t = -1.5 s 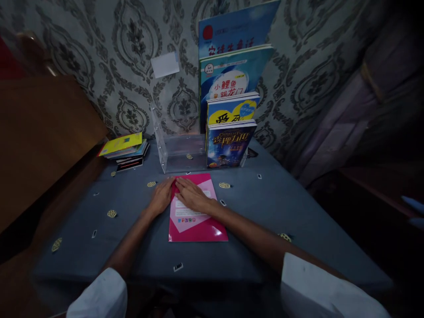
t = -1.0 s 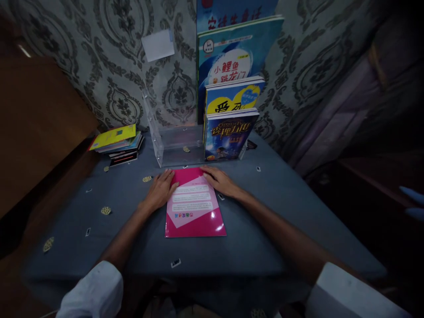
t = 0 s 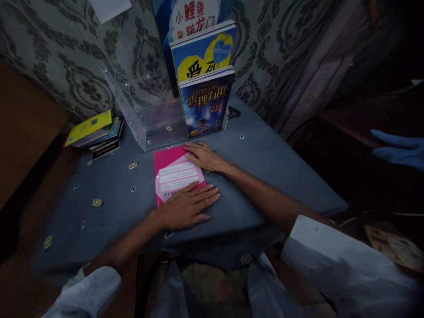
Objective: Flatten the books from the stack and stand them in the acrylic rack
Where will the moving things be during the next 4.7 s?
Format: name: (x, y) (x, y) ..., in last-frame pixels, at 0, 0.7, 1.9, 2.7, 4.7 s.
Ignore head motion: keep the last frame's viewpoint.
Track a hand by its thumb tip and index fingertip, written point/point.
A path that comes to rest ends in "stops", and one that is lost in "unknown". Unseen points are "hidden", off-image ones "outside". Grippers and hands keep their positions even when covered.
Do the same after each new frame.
pink puzzle book: (179, 177) (179, 177) (179, 177) (189, 191) (185, 128)
left hand: (211, 218)/(220, 196) (173, 163)/(171, 150) (188, 239)/(183, 201) (163, 223)/(165, 199) (160, 162)/(154, 150)
right hand: (185, 156)/(182, 148) (188, 156)/(181, 149) (183, 208)/(174, 192) (228, 209)/(210, 193) unknown

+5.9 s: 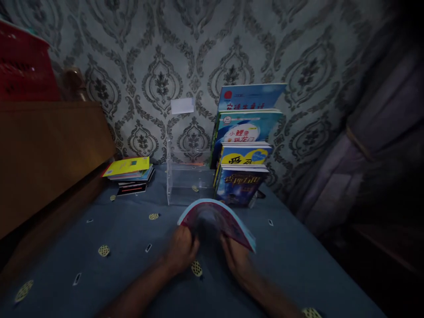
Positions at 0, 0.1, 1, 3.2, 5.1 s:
pink puzzle book: (212, 217) (209, 215) (200, 220) (192, 120) (192, 121)
left hand: (195, 235)/(196, 230) (197, 236)/(199, 233) (178, 218)/(172, 199) (177, 118)/(178, 109) (179, 125)/(178, 115)
right hand: (221, 237)/(215, 224) (220, 237)/(215, 222) (228, 225)/(220, 210) (221, 106)/(220, 81) (202, 230)/(193, 226)

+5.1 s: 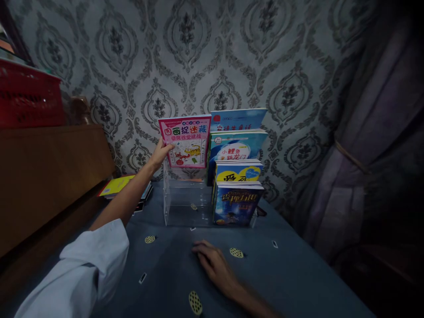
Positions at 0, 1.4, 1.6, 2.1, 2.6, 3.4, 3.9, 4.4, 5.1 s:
yellow workbook: (119, 185) (125, 187) (123, 197) (126, 267) (142, 274) (213, 302) (251, 304) (268, 308) (268, 308)
left hand: (175, 145)/(173, 136) (135, 198)/(138, 191) (128, 214)/(133, 204) outside/(125, 292) (116, 271)/(115, 255) (186, 267)/(191, 246) (222, 267)/(222, 247) (227, 266)/(227, 247) (226, 263)/(227, 245)
right hand: (200, 255)/(191, 250) (198, 252)/(191, 253) (198, 253)/(192, 255) (197, 255)/(190, 255) (199, 254)/(190, 252) (207, 254)/(199, 246) (225, 254)/(216, 239) (226, 253)/(218, 237) (243, 254)/(238, 237)

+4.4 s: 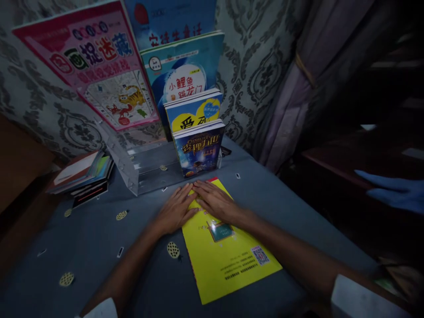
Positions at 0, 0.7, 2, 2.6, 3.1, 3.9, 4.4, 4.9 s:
left hand: (198, 210)/(198, 193) (197, 208)/(198, 192) (233, 220)/(231, 193) (281, 317)/(291, 265) (275, 292)/(295, 269) (243, 241)/(245, 220) (188, 199)/(188, 190) (188, 199)/(188, 190)
right hand: (197, 199)/(189, 188) (212, 194)/(207, 181) (217, 180)/(209, 173) (217, 182)/(209, 176) (219, 181)/(210, 177) (221, 184)/(212, 178) (203, 196)/(196, 188) (211, 193)/(205, 179)

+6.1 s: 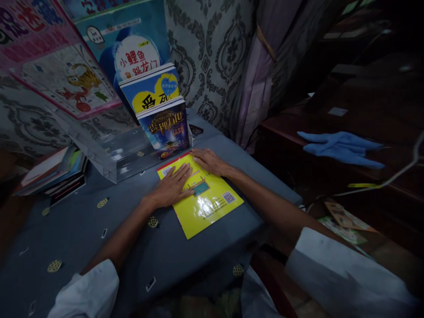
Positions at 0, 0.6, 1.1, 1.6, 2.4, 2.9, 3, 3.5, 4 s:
left hand: (194, 191)/(194, 171) (225, 209)/(225, 180) (241, 234)/(251, 205) (241, 257)/(251, 224) (171, 181)/(165, 167) (159, 178)/(163, 168) (158, 178)/(163, 168) (166, 181)/(165, 170) (167, 182)/(166, 170)
right hand: (192, 158)/(186, 154) (192, 158)/(187, 154) (191, 158)/(186, 156) (193, 162)/(188, 155) (192, 165)/(186, 156) (178, 179)/(172, 171) (171, 189)/(164, 180) (176, 239)/(163, 222) (174, 178)/(172, 165)

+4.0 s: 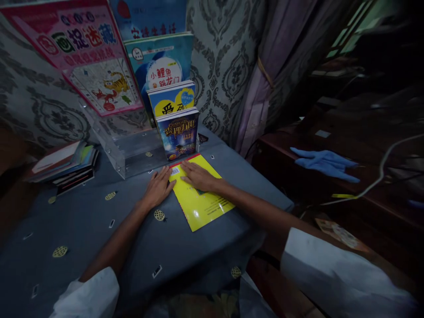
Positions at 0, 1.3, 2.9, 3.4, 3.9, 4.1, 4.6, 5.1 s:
yellow workbook: (199, 190) (199, 190) (243, 206) (206, 164) (206, 188) stops
left hand: (175, 181)/(173, 170) (174, 181)/(173, 170) (186, 208)/(195, 201) (183, 198)/(185, 202) (190, 206)/(188, 217) (192, 207)/(189, 216) (183, 184)/(180, 176) (181, 186)/(180, 178)
right hand: (181, 178)/(179, 166) (192, 227)/(184, 207) (289, 207)/(285, 185) (224, 182)/(218, 167) (222, 184)/(219, 176) (223, 184)/(221, 175) (226, 181)/(223, 173) (165, 182)/(163, 174)

